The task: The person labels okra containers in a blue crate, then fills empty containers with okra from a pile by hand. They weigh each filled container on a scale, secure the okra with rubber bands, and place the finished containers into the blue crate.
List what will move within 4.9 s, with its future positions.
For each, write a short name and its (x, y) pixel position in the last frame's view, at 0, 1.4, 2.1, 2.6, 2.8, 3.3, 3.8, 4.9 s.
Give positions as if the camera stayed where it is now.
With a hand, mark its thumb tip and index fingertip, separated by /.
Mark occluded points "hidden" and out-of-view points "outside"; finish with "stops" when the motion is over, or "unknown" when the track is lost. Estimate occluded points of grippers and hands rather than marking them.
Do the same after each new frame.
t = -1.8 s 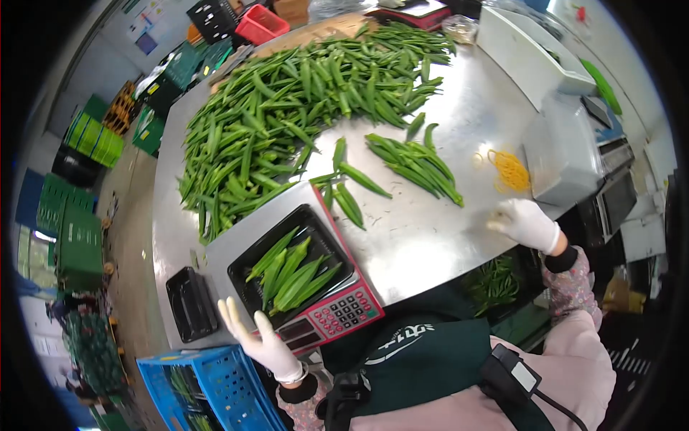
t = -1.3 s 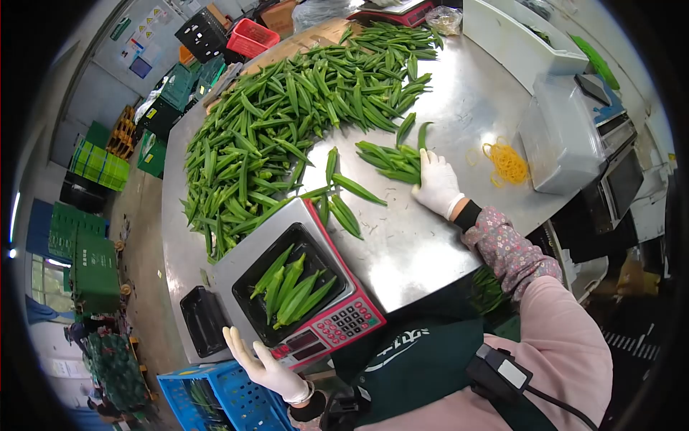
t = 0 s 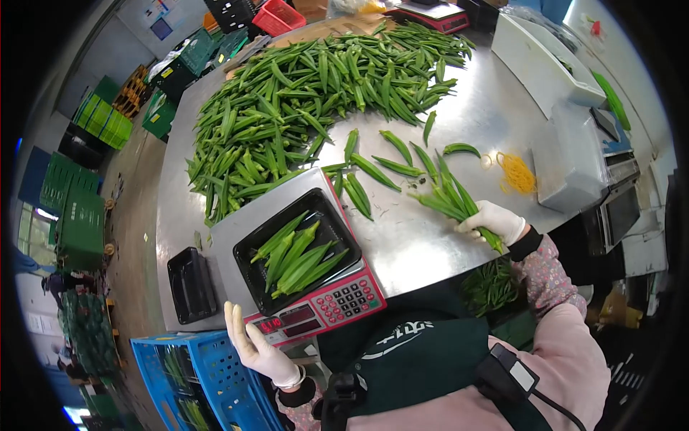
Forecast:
bunch of okra: (456, 203) (282, 250) (294, 246) stops
okra pod: hidden hidden hidden (400, 212) (422, 186) (447, 156) hidden hidden
left hand: (245, 327)/(234, 308) (228, 339)/(214, 324) (220, 356)/(208, 340) (225, 346)/(213, 329) (224, 352)/(213, 335) (225, 337)/(209, 322) (256, 280)/(232, 256) (225, 331)/(215, 315)
right hand: (460, 227)/(455, 222) (283, 254)/(264, 225) (411, 160)/(409, 155) (324, 273)/(303, 268) (375, 198)/(363, 185) (451, 173)/(454, 166) (297, 244)/(277, 216) (580, 144)/(583, 146)

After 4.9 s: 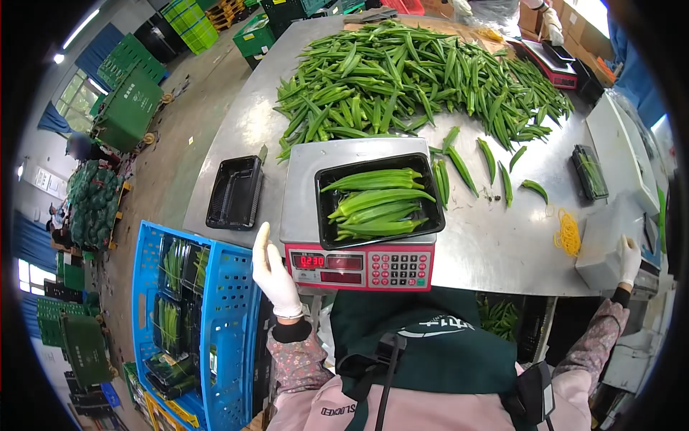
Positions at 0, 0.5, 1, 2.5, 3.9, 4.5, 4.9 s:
black tray of okra: (379, 200) (379, 200) (379, 200) (379, 200) (368, 221) (369, 236) (404, 254)
clear plastic lid: hidden hidden hidden (385, 191) (378, 221) (379, 236) (415, 253)
bunch of okra: (378, 198) (378, 198) (378, 198) (378, 198) (366, 219) (368, 235) (400, 257)
left hand: (269, 246)/(265, 226) (267, 253)/(264, 233) (271, 253)/(269, 237) (332, 225)/(316, 198) (344, 204)/(349, 197) (356, 252)/(361, 234) (386, 260)/(398, 239)
right hand: (626, 236)/(627, 239) (620, 224)/(618, 231) (619, 235)/(619, 233) (439, 191)/(440, 179) (430, 198)/(423, 177) (549, 215)/(557, 215) (512, 214)/(508, 213)

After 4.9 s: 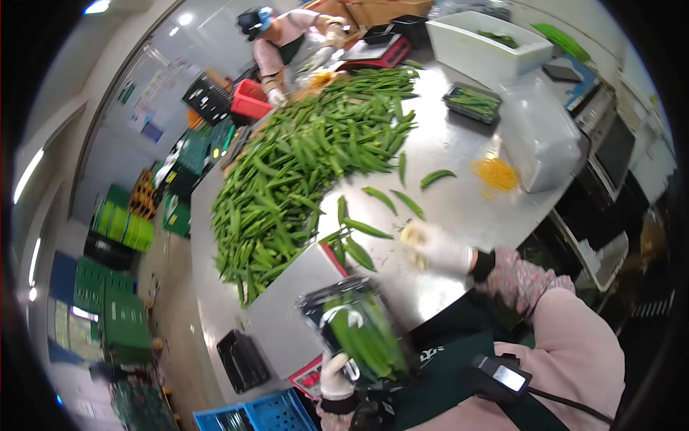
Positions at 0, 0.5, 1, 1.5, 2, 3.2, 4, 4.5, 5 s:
black tray of okra: (360, 334) (363, 319) (377, 357) (365, 359) (328, 350) outside outside stops
lidded tray of okra: (473, 102) (473, 102) (473, 102) (473, 102) (473, 102) hidden (330, 410) outside outside
clear plastic lid: (360, 332) (363, 319) (377, 356) (365, 359) (327, 350) outside outside stops
yellow rubber band: (407, 237) (386, 257) (359, 281) (357, 337) (327, 350) hidden hidden hidden hidden
bunch of okra: (362, 336) (367, 316) (378, 357) (368, 359) (331, 348) outside stops
left hand: (337, 354)/(342, 331) (340, 345)/(346, 315) (351, 373)/(360, 336) (336, 373)/(338, 334) (307, 371)/(313, 357) outside outside/(291, 429) outside outside
right hand: (408, 241)/(407, 241) (374, 284)/(358, 288) (360, 256)/(349, 276) (429, 365)/(403, 351) (467, 130)/(462, 128) (454, 80)/(446, 77) (288, 386)/(303, 395) (324, 397)/(326, 404) (338, 398)/(342, 406)

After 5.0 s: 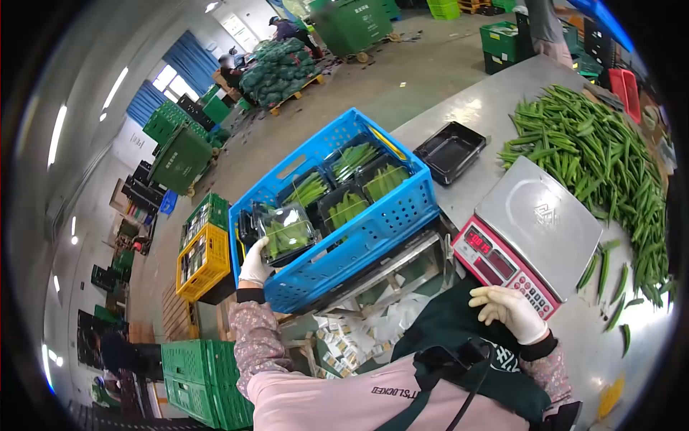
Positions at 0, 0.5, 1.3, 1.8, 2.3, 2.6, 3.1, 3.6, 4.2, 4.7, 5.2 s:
lidded tray of okra: (286, 233) (307, 233) (313, 229) hidden hidden hidden hidden hidden hidden hidden hidden
black plastic tray: (450, 152) (450, 152) (450, 152) (450, 152) (453, 149) (445, 138) (548, 217) (544, 228) stops
bunch of okra: hidden hidden hidden hidden hidden hidden (632, 312) (624, 309) (611, 271) (609, 255) (621, 274)
left hand: (268, 244)/(271, 235) (293, 248)/(298, 252) (304, 251)/(299, 248) (477, 171)/(475, 151) (459, 158)/(452, 163) (454, 144)/(449, 143) (532, 238)/(548, 237) (516, 237)/(529, 225) (518, 240)/(530, 232) (513, 244)/(527, 236) (504, 225)/(509, 202)
right hand: (494, 291)/(476, 294) (496, 288)/(478, 291) (489, 303)/(471, 303) (516, 312)/(497, 308) (542, 319)/(527, 313) (539, 317)/(525, 311) (555, 323)/(546, 315) (621, 316)/(624, 316) (608, 273)/(616, 276) (604, 271)/(616, 267) (628, 273)/(625, 257)

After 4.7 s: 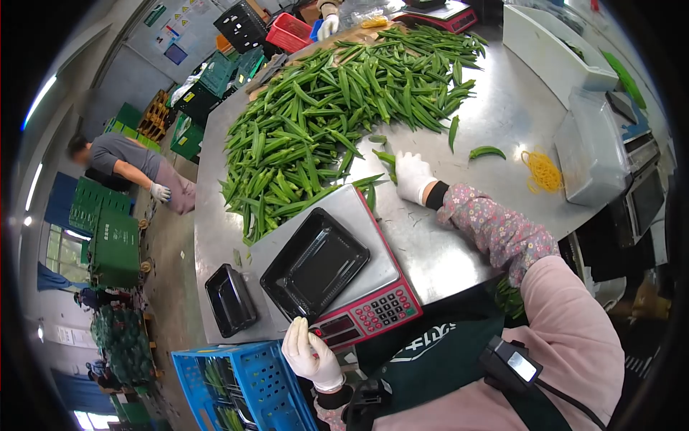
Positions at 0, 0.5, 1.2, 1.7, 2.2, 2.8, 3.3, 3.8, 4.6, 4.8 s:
bunch of okra: (388, 163) (406, 171) (327, 275) stops
bunch of okra: hidden hidden hidden hidden hidden (414, 167) (414, 167) (414, 167) (392, 167) (394, 150)
left hand: (307, 334)/(303, 321) (290, 328)/(271, 315) (301, 319)/(271, 292) (295, 305)/(281, 285) (304, 315)/(286, 286) (301, 313)/(281, 289) (292, 321)/(272, 301) (288, 325)/(270, 304) (283, 329)/(265, 310) (282, 328)/(266, 309)
right hand: (400, 180)/(403, 160) (403, 176)/(385, 169) (334, 177)/(335, 154) (379, 110)/(400, 78) (413, 149)/(407, 115) (450, 130)/(444, 120) (440, 152)/(435, 140) (464, 164)/(464, 162) (406, 183)/(401, 138) (410, 161)/(405, 136)

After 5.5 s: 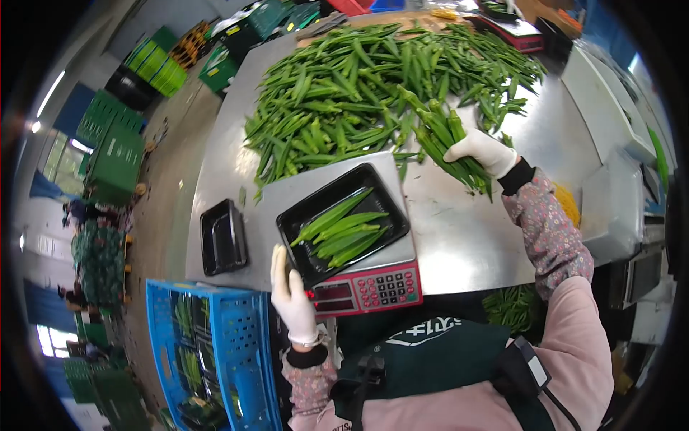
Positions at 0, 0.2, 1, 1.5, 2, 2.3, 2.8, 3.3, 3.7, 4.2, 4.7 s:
bunch of okra: (449, 145) (364, 172) (344, 216) stops
okra pod: hidden hidden hidden hidden hidden hidden (329, 199) (334, 197) (334, 208) (512, 225) hidden
left hand: (292, 273)/(283, 250) (295, 268)/(283, 243) (252, 291)/(237, 271) (315, 251)/(287, 225) (251, 298)/(239, 282) (253, 295)/(247, 279) (305, 202)/(299, 207) (310, 211)/(306, 193) (315, 221)/(313, 210) (346, 241)/(327, 207) (341, 241)/(311, 208)
right hand: (446, 156)/(429, 143) (391, 193)/(367, 162) (391, 168)/(390, 142) (344, 229)/(340, 175) (514, 140)/(520, 119) (614, 169)/(624, 165) (594, 160)/(602, 157) (513, 156)/(511, 144) (339, 215)/(331, 191) (510, 211)/(504, 202) (537, 236)/(543, 226)

